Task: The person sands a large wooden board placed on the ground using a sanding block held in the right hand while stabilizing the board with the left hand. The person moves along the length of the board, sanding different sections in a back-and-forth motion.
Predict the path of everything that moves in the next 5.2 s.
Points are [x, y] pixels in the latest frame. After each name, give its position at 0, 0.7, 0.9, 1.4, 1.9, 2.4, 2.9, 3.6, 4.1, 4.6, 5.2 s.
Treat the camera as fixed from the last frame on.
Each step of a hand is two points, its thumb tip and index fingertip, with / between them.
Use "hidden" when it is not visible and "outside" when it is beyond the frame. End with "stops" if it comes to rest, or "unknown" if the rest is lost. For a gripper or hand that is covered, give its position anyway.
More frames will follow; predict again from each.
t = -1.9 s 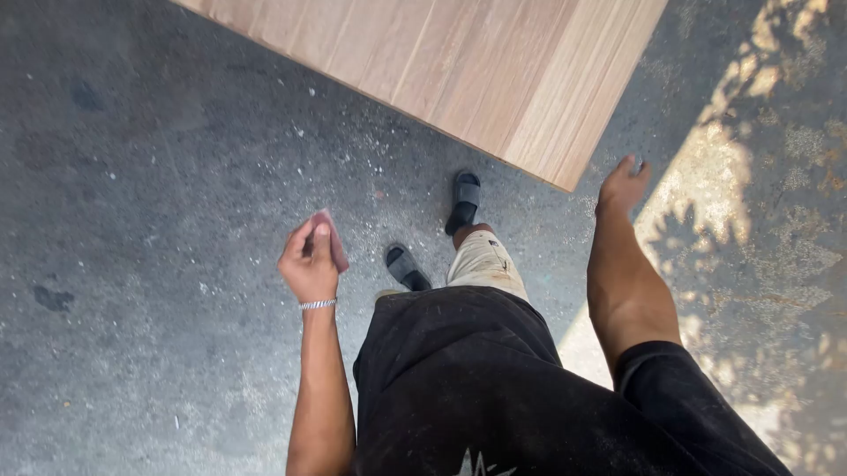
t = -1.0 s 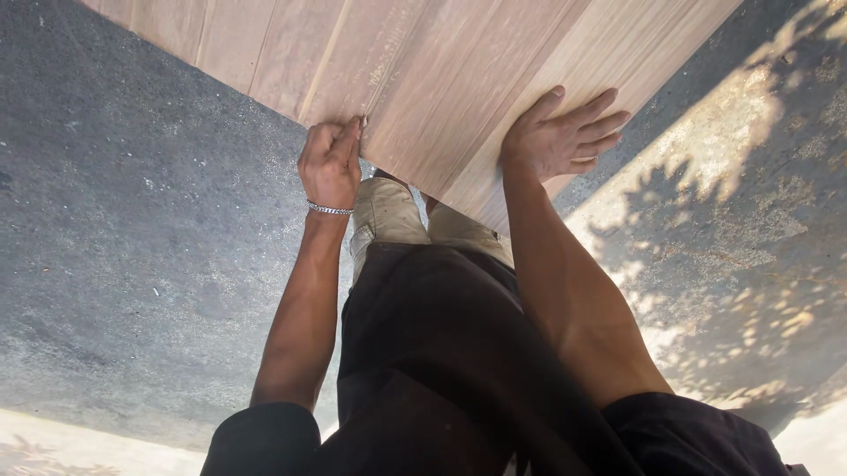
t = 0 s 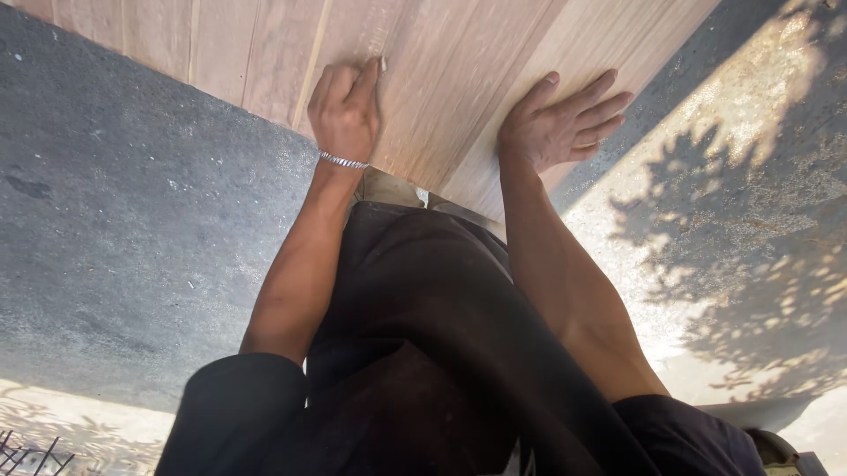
small folded piece of sandpaper: [381, 65] [365, 113] [395, 44] [402, 25] [388, 63] [401, 48] [395, 36] outside outside outside outside
left hand: [376, 64]/[377, 58] [357, 117]/[365, 110] [383, 47]/[394, 36] [393, 27]/[401, 18] [382, 62]/[389, 58] [394, 49]/[400, 46] [389, 41]/[397, 32] outside outside outside outside
right hand: [559, 74]/[617, 76] [559, 75]/[618, 77] [551, 78]/[612, 79] [553, 76]/[613, 75] [551, 79]/[612, 77] [547, 74]/[613, 73] [556, 82]/[612, 78] [550, 90]/[612, 88] [552, 89]/[613, 87] [549, 87]/[611, 87] [551, 79]/[613, 81]

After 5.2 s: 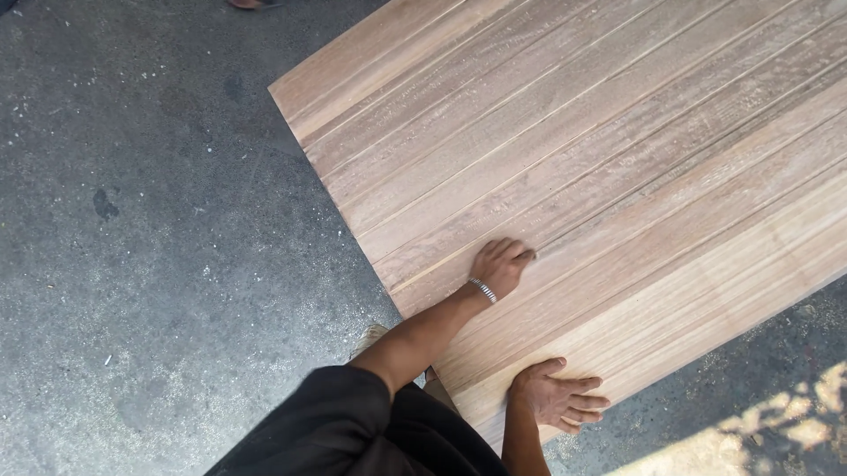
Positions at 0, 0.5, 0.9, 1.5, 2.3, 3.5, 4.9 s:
small folded piece of sandpaper: [532, 255] [504, 271] [498, 274] [480, 288] [514, 268] [560, 253] [572, 232]
left hand: [523, 254]/[532, 255] [496, 268]/[508, 271] [496, 276]/[498, 280] [478, 291]/[480, 289] [510, 268]/[511, 267] [561, 252]/[557, 251] [567, 233]/[569, 233]
right hand: [565, 359]/[602, 384] [567, 359]/[604, 383] [567, 359]/[600, 378] [559, 357]/[601, 380] [559, 357]/[601, 380] [764, 281]/[789, 270] [795, 249]/[817, 233]

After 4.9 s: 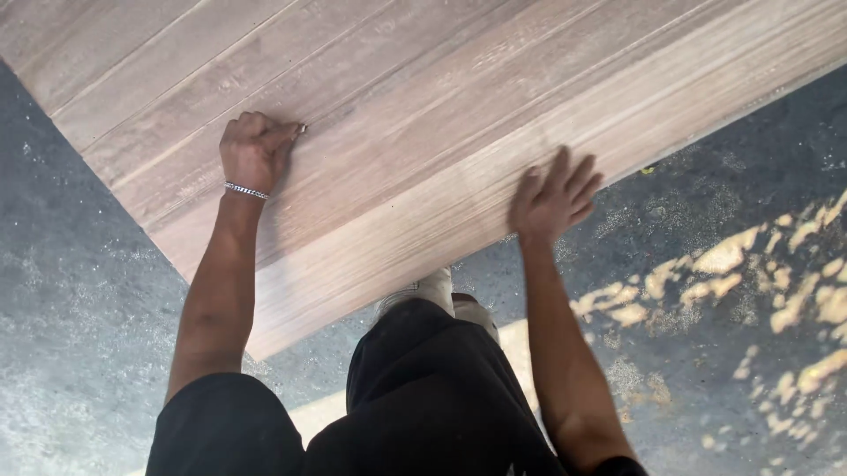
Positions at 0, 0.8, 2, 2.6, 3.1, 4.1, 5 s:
small folded piece of sandpaper: [302, 130] [336, 104] [444, 31] [461, 20] outside outside outside
left hand: [295, 129]/[297, 130] [333, 99]/[333, 101] [439, 22]/[438, 31] [461, 16]/[457, 21] outside outside outside
right hand: [531, 164]/[566, 146] [615, 97]/[660, 79] [625, 85]/[666, 75] [617, 100]/[666, 79] [631, 88]/[674, 75] [632, 94]/[670, 80] outside

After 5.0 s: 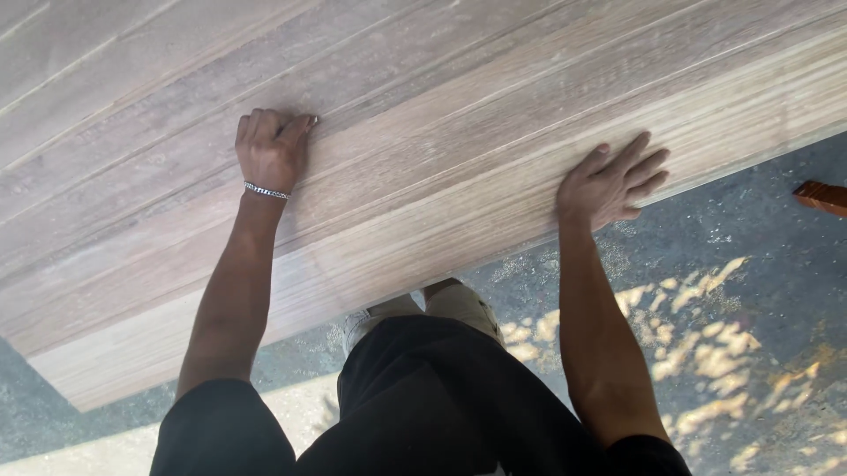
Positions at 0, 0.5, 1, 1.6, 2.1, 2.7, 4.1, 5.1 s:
small folded piece of sandpaper: [314, 120] [346, 111] [378, 98] [402, 85] [459, 56] [520, 24] outside outside
left hand: [311, 119]/[308, 121] [342, 110]/[339, 113] [376, 94]/[371, 99] [400, 81]/[399, 85] [460, 55]/[451, 58] [521, 19]/[514, 24] outside outside
right hand: [605, 147]/[648, 136] [607, 148]/[652, 137] [611, 150]/[650, 137] [618, 144]/[659, 136] [619, 144]/[658, 136] [674, 151]/[710, 124] outside outside

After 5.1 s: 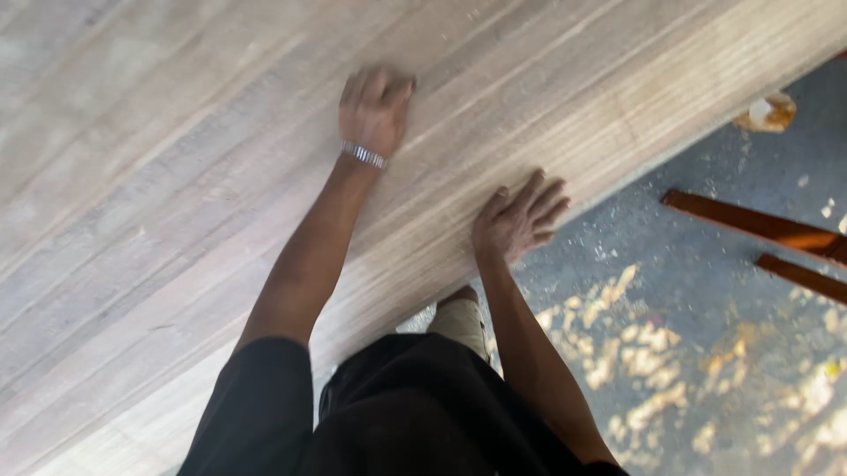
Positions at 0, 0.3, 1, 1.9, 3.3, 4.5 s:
small folded piece of sandpaper: [412, 83] [430, 79] [485, 28] outside outside outside
left hand: [407, 85]/[408, 88] [429, 76]/[429, 86] [490, 21]/[477, 37] outside outside outside
right hand: [507, 185]/[548, 169] [508, 191]/[543, 174] [670, 116]/[721, 93] [727, 42]/[767, 27] outside outside

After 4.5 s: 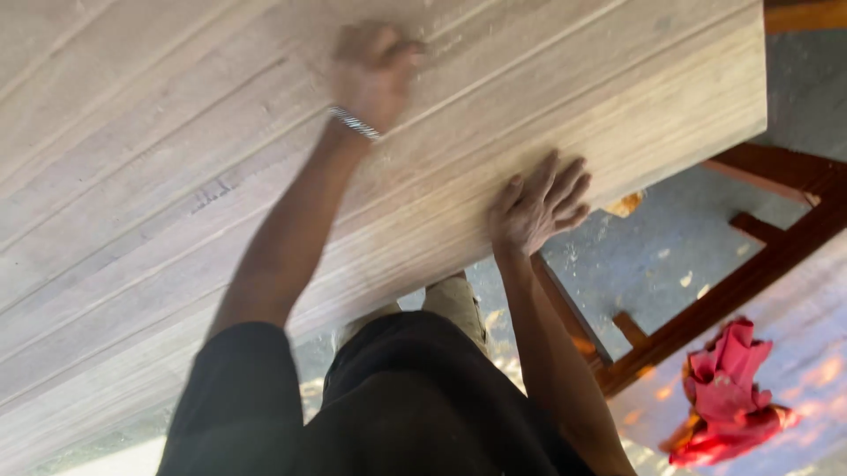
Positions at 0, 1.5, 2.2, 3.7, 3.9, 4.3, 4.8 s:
small folded piece of sandpaper: [417, 50] [492, 9] outside hidden hidden hidden outside
left hand: [416, 52]/[422, 51] [474, 7]/[489, 12] outside outside unknown
right hand: [518, 174]/[563, 151] [510, 182]/[539, 153] [510, 179]/[541, 151] [784, 21]/[802, 1] [786, 21]/[802, 1] [787, 20]/[799, 2] [775, 27]/[796, 6]

